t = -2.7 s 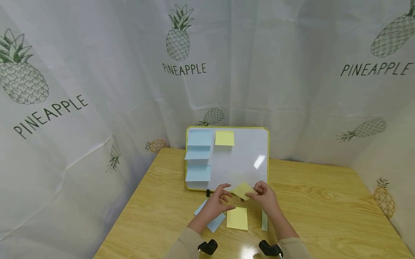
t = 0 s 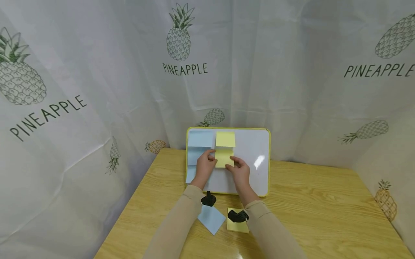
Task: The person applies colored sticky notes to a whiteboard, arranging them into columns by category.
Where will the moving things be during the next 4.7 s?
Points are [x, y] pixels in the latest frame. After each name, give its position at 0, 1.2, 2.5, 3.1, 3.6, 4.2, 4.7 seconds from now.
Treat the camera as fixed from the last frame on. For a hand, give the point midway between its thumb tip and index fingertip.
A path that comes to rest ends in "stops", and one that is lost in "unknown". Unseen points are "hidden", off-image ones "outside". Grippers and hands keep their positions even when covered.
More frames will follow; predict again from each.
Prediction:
left hand: [217, 157] [220, 156] [229, 158] [234, 158] [239, 164] [239, 194] [237, 218]
right hand: [229, 162] [238, 172] [251, 197] [256, 209] [257, 216] [253, 226] [246, 232]

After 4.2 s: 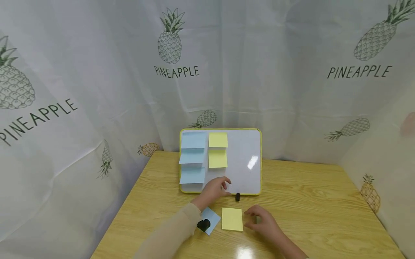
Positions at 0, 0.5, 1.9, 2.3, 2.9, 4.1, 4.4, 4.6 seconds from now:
yellow square sticky note: [232, 219] [232, 219] [233, 218] [233, 214] [232, 207] [234, 199] stops
left hand: [233, 193] [231, 217] [230, 225] [230, 224] [227, 226] [229, 221] stops
right hand: [246, 224] [240, 230] [238, 224] [237, 217] [237, 206] [241, 198] stops

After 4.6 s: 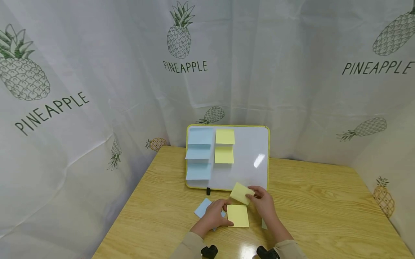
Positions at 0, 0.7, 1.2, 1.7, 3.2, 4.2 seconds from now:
yellow square sticky note: [241, 194] [237, 189] [231, 183] [227, 178] [223, 174] [224, 174]
left hand: [235, 218] [232, 194] [229, 184] [216, 173] [218, 172] [221, 172]
right hand: [249, 194] [247, 193] [241, 187] [235, 181] [230, 178] [233, 184]

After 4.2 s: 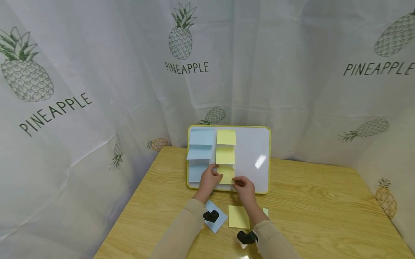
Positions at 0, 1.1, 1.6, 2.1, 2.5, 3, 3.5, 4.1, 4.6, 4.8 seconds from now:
narrow green sticky note: [266, 213] [266, 213] [266, 213] [266, 213] [266, 213] [266, 213] [266, 214] [265, 211] [267, 208] [266, 204]
left hand: [223, 172] [234, 175] [240, 177] [254, 196] [261, 211] [264, 222] stops
right hand: [234, 185] [251, 206] [263, 217] [270, 222] [270, 224] [268, 223] [268, 222] [268, 219] [269, 212] [269, 207]

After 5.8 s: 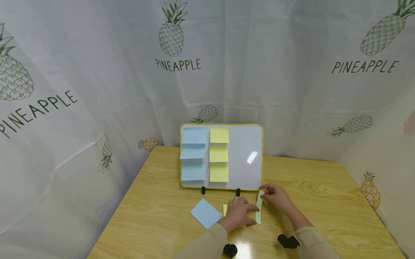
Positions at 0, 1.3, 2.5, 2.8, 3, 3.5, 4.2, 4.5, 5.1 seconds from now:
narrow green sticky note: [260, 199] [264, 188] [251, 162] [249, 150] [248, 146] [243, 141] [240, 137] stops
left hand: [261, 220] [261, 220] [248, 171] [238, 145] [232, 139] [233, 137] [235, 135] stops
right hand: [263, 195] [267, 184] [260, 160] [256, 155] [252, 153] [245, 146] [241, 143] stops

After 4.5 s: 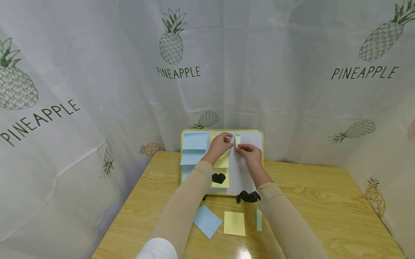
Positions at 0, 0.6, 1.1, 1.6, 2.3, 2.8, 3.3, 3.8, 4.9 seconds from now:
left hand: [235, 141] [237, 142] [237, 141] [237, 140] [239, 140] [240, 141] [242, 142] [243, 143] [253, 168]
right hand: [240, 148] [240, 149] [240, 149] [239, 152] [248, 174] [255, 187] [262, 201] [264, 209] [267, 216]

